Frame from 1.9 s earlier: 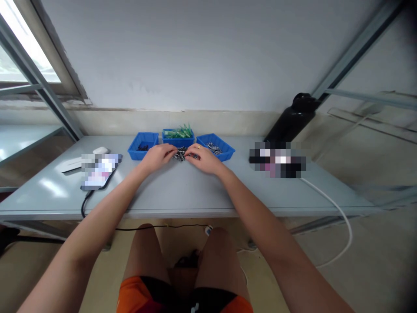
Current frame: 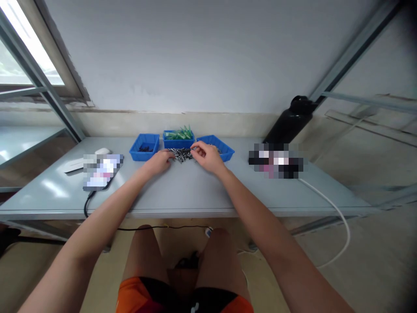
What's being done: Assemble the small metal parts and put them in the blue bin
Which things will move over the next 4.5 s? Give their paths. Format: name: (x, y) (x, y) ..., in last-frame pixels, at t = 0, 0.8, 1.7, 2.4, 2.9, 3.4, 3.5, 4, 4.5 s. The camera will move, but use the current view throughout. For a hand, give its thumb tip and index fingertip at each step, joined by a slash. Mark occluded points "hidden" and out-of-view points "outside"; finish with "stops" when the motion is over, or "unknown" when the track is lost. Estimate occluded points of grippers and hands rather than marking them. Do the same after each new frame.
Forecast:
small metal pin: (191, 149) (184, 152) (183, 154) (183, 155) stops
left hand: (166, 161)/(176, 160) (178, 154)/(179, 155) (177, 154)/(177, 154) (175, 156)/(177, 157) (180, 156)/(182, 155) (179, 156)/(179, 155) (179, 160)/(179, 159) (178, 164)/(180, 163) (180, 159)/(180, 159)
right hand: (191, 152)/(190, 151) (189, 152)/(187, 155) (188, 153)/(187, 157) (188, 154)/(186, 157) (186, 157)/(182, 160) (183, 159)/(181, 158) (183, 158)/(181, 158) (184, 160)/(183, 163) (186, 158)/(184, 161)

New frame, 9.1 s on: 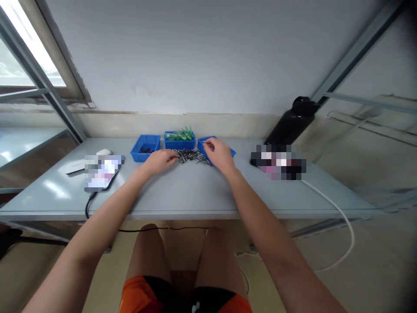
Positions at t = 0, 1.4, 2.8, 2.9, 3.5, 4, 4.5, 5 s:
small metal pin: hidden (190, 163) (190, 162) (189, 161) (187, 153) stops
left hand: (176, 159)/(178, 159) (166, 162)/(171, 163) (168, 159)/(170, 151) (170, 157)/(173, 149) (178, 156)/(179, 152) stops
right hand: (204, 145)/(203, 147) (190, 166)/(188, 167) (189, 166)/(188, 167) (190, 165)/(188, 165) (191, 158)/(188, 158) (190, 158)/(188, 160) stops

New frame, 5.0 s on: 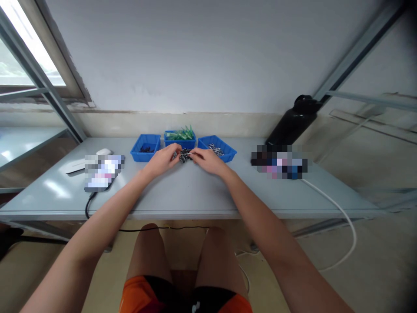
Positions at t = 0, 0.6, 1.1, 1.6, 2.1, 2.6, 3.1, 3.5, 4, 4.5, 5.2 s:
left hand: (178, 156)/(180, 153) (179, 155)/(180, 156) (182, 156)/(185, 155) (180, 159)/(182, 156) (182, 161)/(183, 160) (179, 155)/(182, 153) (181, 157)/(183, 156) (181, 155)/(183, 154) (180, 161)/(183, 161) (178, 154)/(179, 154) (178, 158)/(180, 154)
right hand: (190, 155)/(189, 158) (191, 152)/(190, 157) (188, 157)/(187, 163) (187, 157)/(184, 155) (187, 158)/(187, 161) (190, 155)/(190, 159) (187, 162)/(185, 166) (189, 160)/(185, 162) (190, 154)/(188, 156) (190, 156)/(189, 154) (195, 148)/(196, 154)

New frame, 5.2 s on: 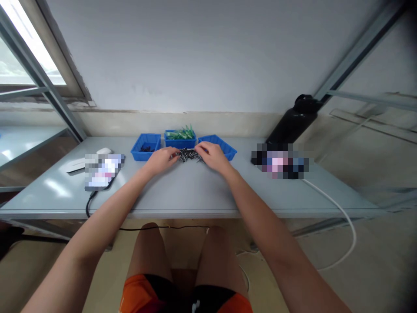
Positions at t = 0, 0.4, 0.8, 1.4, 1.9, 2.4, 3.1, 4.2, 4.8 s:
small metal pin: hidden hidden (197, 148) (196, 149) (194, 150) (187, 154) stops
left hand: (179, 157)/(180, 154) (176, 163)/(177, 160) (174, 162)/(176, 162) (172, 162)/(174, 163) (172, 153)/(174, 153) (180, 154)/(184, 155) stops
right hand: (196, 147)/(196, 154) (207, 140)/(205, 142) (198, 149)/(195, 149) (197, 151)/(195, 151) (196, 152)/(194, 151) (191, 158)/(188, 158) (191, 153)/(190, 156) (188, 161)/(186, 163) (190, 158)/(187, 160)

